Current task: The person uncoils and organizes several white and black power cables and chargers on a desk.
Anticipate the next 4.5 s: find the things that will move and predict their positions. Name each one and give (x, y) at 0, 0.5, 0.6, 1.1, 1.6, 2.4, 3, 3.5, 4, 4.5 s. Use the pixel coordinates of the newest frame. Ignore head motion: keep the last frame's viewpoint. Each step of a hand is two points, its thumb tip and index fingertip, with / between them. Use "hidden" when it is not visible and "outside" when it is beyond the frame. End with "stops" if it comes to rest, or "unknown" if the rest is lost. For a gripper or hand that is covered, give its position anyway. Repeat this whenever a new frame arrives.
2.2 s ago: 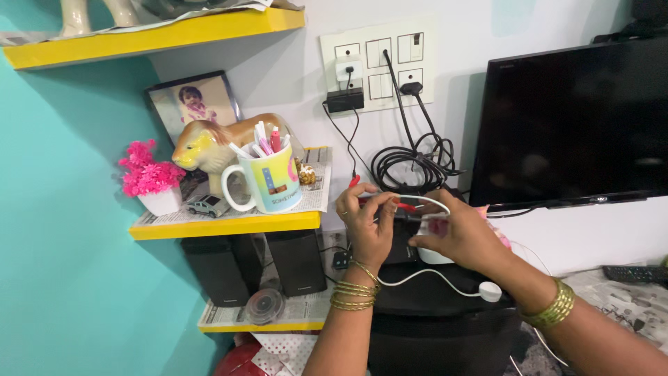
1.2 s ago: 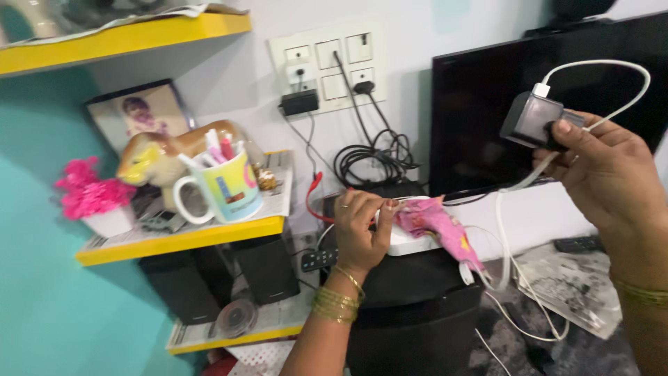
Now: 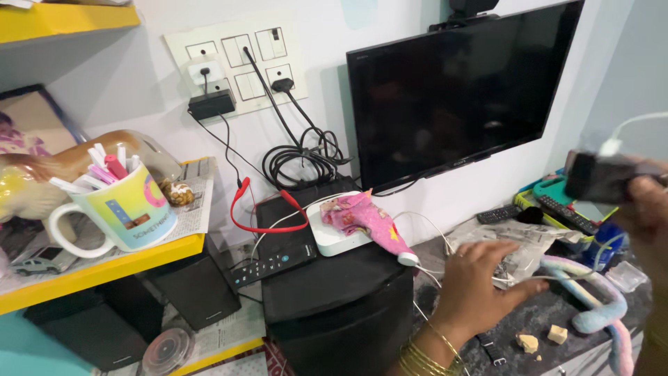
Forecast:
black charger with white cable: (603, 179) (496, 208) (484, 215) (462, 219) (477, 225) (457, 219) (492, 247) (471, 233) (463, 229) (476, 239)
left hand: (540, 294)/(513, 253) (494, 252)/(491, 236) (489, 246)/(486, 238) (455, 226)/(449, 211) (478, 233)/(467, 212) (454, 220)/(445, 204) (499, 248)/(489, 228) (460, 227)/(461, 215) (454, 226)/(452, 213) (464, 234)/(468, 222)
right hand: (636, 187)/(617, 175) (517, 208)/(506, 202) (502, 215)/(495, 206) (537, 210)/(522, 205) (487, 260)/(491, 253) (483, 275)/(485, 275) (505, 260)/(516, 246) (483, 263)/(478, 270) (513, 292)/(505, 264) (504, 243)/(511, 226)

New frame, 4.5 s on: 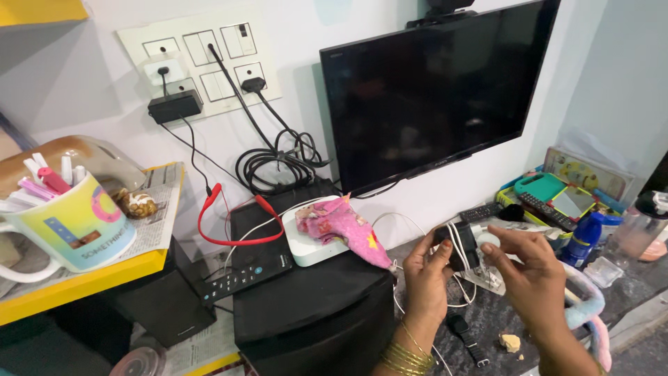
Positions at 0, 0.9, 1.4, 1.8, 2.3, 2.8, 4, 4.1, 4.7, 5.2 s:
black charger with white cable: (458, 245) (466, 257) (461, 256) (441, 242) (465, 253) (475, 268) (463, 287) (471, 289) (494, 298) (495, 309)
left hand: (447, 241)/(450, 228) (447, 249)/(455, 240) (437, 247)/(448, 242) (426, 245)/(423, 227) (461, 261)/(450, 235) (464, 267)/(463, 246) (451, 291)/(454, 285) (453, 296)/(455, 289) (432, 313)/(414, 305) (434, 292)/(419, 282)
right hand: (487, 249)/(493, 230) (493, 249)/(486, 238) (516, 229)/(512, 228) (530, 251)/(525, 231) (494, 249)/(507, 239) (498, 250)/(495, 232) (458, 306)/(471, 265) (466, 307)/(480, 268) (486, 308)/(506, 283) (443, 289)/(452, 274)

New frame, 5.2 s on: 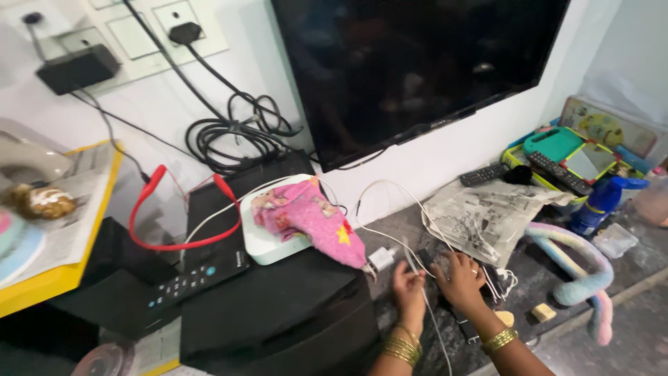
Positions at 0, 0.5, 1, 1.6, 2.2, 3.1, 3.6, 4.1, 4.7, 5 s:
white charger with white cable: (381, 259) (387, 281) (414, 287) (452, 276) (440, 244) (461, 299) (415, 373) (428, 317) (425, 285) (436, 260)
left hand: (422, 273)/(407, 261) (438, 286)/(440, 268) (423, 293)/(407, 264) (468, 286)/(454, 263) (426, 247)/(429, 237) (451, 293)/(459, 276) (435, 277)/(440, 267) (450, 318)/(431, 280) (445, 284)/(428, 266) (428, 268)/(427, 254)
right hand: (433, 269)/(444, 252) (420, 249)/(407, 259) (444, 265)/(438, 267) (487, 228)/(473, 239) (440, 273)/(448, 284) (471, 248)/(467, 248) (438, 247)/(437, 252) (449, 197)/(458, 196) (431, 251)/(419, 235) (434, 274)/(427, 264)

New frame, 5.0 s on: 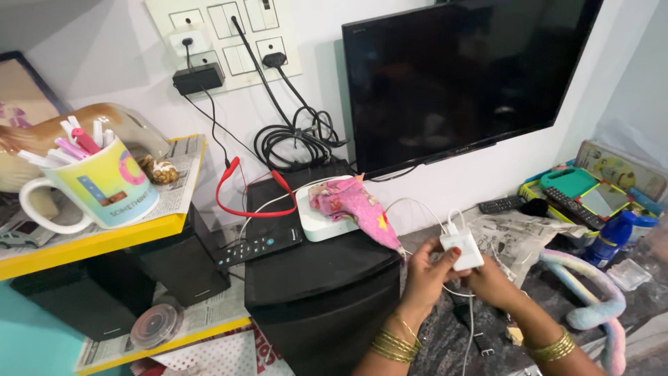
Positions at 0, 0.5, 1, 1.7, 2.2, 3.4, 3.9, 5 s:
white charger with white cable: (461, 250) (463, 257) (492, 288) (451, 241) (499, 287) (480, 264) (501, 319) (495, 302)
left hand: (455, 251)/(454, 243) (466, 255)/(450, 252) (486, 290)/(484, 277) (450, 245)/(443, 233) (490, 293)/(486, 272) (478, 271)/(468, 256) (484, 316)/(493, 303) (489, 308)/(484, 284)
right hand: (457, 269)/(451, 261) (473, 286)/(477, 278) (495, 262)/(488, 256) (486, 289)/(492, 290) (512, 266)/(508, 256) (496, 294)/(510, 284) (512, 280)/(508, 280) (525, 289)/(521, 272)

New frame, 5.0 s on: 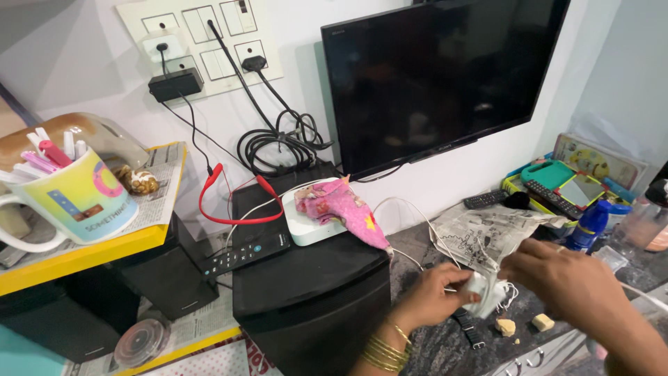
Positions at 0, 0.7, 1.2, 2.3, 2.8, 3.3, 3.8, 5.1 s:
white charger with white cable: (482, 294) (440, 243) (467, 260) (450, 264) (450, 260) (448, 258) (441, 249) (436, 288)
left hand: (477, 300)/(471, 277) (426, 251)/(432, 237) (459, 266)/(453, 257) (461, 274)/(436, 254) (455, 260)/(443, 243) (452, 256)/(441, 243) (452, 251)/(437, 233) (447, 294)/(445, 287)
right hand: (510, 280)/(506, 263) (469, 306)/(463, 278) (517, 279)/(542, 272) (469, 285)/(465, 252) (470, 275)/(467, 249) (467, 271)/(463, 255) (466, 268)/(467, 258) (447, 293)/(446, 283)

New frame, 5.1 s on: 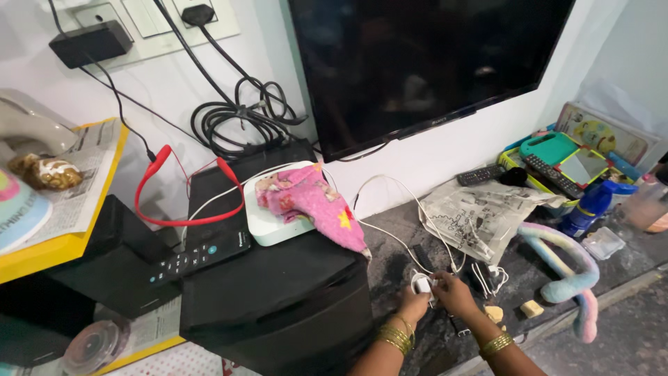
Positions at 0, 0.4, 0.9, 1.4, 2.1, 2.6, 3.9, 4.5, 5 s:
thin black spiral cable protector: hidden hidden hidden (452, 168) (435, 215) (409, 210) hidden hidden hidden
left hand: (432, 290)/(431, 281) (426, 290)/(399, 275) (421, 283)/(399, 268) (426, 270)/(410, 255) (418, 253)/(416, 243) (413, 240)/(402, 223) (160, 359)/(161, 343) (153, 325)/(159, 312) (191, 280)/(175, 261)
right hand: (432, 288)/(432, 276) (431, 269)/(432, 262) (443, 242)/(447, 236) (459, 218)/(461, 207) (449, 248)/(457, 220) (432, 252)/(434, 221) outside/(213, 363) (202, 370)/(221, 326) (211, 354)/(224, 312)

